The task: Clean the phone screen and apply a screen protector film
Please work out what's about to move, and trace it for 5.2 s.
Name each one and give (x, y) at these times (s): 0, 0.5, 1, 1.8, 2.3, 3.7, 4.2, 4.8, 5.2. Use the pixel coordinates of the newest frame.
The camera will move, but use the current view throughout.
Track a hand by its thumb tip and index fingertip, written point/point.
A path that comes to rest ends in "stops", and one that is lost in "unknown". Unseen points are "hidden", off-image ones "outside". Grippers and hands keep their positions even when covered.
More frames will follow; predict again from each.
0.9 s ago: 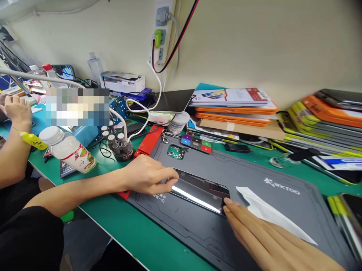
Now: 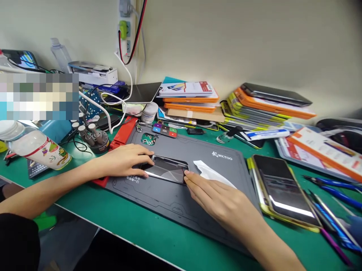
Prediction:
left hand: (147, 176)/(152, 165) (147, 175)/(152, 164) (147, 176)/(152, 164) (148, 177)/(146, 162) (149, 180)/(147, 162) (136, 154)/(126, 164) (137, 154)/(127, 163) (138, 155)/(126, 164) (138, 155)/(124, 165)
right hand: (202, 185)/(187, 180) (198, 184)/(186, 180) (193, 180)/(184, 172) (193, 180)/(188, 159) (188, 186)/(189, 156) (187, 182)/(188, 155) stops

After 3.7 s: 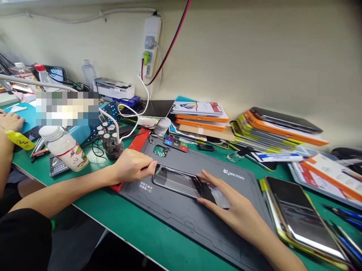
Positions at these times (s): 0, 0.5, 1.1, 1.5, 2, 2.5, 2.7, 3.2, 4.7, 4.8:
left hand: (154, 162)/(142, 171) (156, 162)/(144, 170) (156, 163)/(142, 171) (156, 163)/(141, 172) (157, 165)/(142, 173) (156, 167)/(143, 174) (156, 167)/(142, 174) (156, 170)/(143, 176) (160, 190)/(164, 165) (161, 188)/(165, 162)

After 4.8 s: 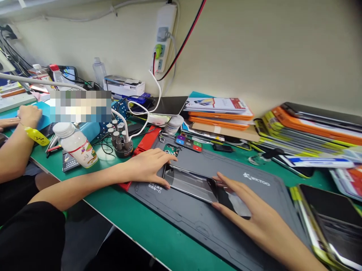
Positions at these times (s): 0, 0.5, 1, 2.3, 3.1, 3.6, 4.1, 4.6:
left hand: (171, 190)/(176, 162) (169, 189)/(177, 160) (171, 187)/(174, 164) (170, 188)/(172, 166) (171, 183)/(174, 162) stops
right hand: (216, 201)/(217, 173) (217, 202)/(218, 173) (219, 203)/(220, 172) (216, 201)/(218, 174) (220, 200)/(223, 170) (216, 199)/(216, 170) stops

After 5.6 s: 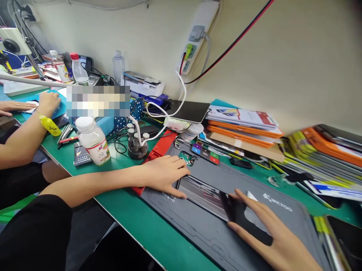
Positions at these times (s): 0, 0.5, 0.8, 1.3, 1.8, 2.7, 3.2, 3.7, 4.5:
left hand: (186, 199)/(186, 175) (187, 199)/(187, 174) (187, 198)/(187, 173) (188, 194)/(190, 171) (187, 196)/(188, 173) (185, 197)/(187, 173) (186, 196)/(188, 173) (185, 193)/(188, 171) (186, 191)/(190, 170)
right hand: (232, 218)/(234, 190) (231, 219)/(232, 191) (232, 218)/(234, 189) (234, 217)/(236, 187) (232, 218)/(235, 188) (231, 217)/(234, 189) (232, 216)/(238, 185) stops

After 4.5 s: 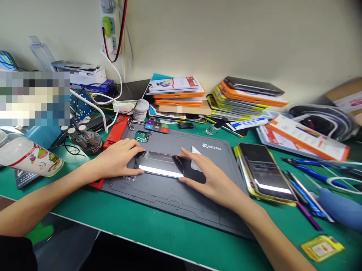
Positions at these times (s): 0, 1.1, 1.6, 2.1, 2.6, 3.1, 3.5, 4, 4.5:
right hand: (181, 176)/(180, 148) (181, 177)/(176, 159) (184, 176)/(179, 161) (186, 174)/(183, 163) (188, 172)/(184, 162) (186, 173)/(184, 161) (184, 174)/(184, 161) (183, 175)/(180, 157) (184, 177)/(181, 166)

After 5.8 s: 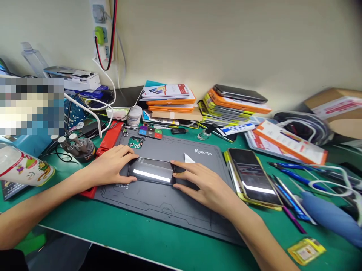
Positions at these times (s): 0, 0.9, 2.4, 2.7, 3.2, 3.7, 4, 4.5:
white cleaning wipe: (189, 160) (186, 167) (175, 167) (176, 181) (174, 168) (171, 179) (171, 164) (170, 164)
right hand: (178, 182)/(175, 178) (191, 166)/(190, 168) (177, 176)/(174, 178) (180, 188)/(177, 192) (176, 181)/(171, 175) (172, 194)/(166, 184) (169, 179)/(166, 170) (166, 180)/(164, 168)

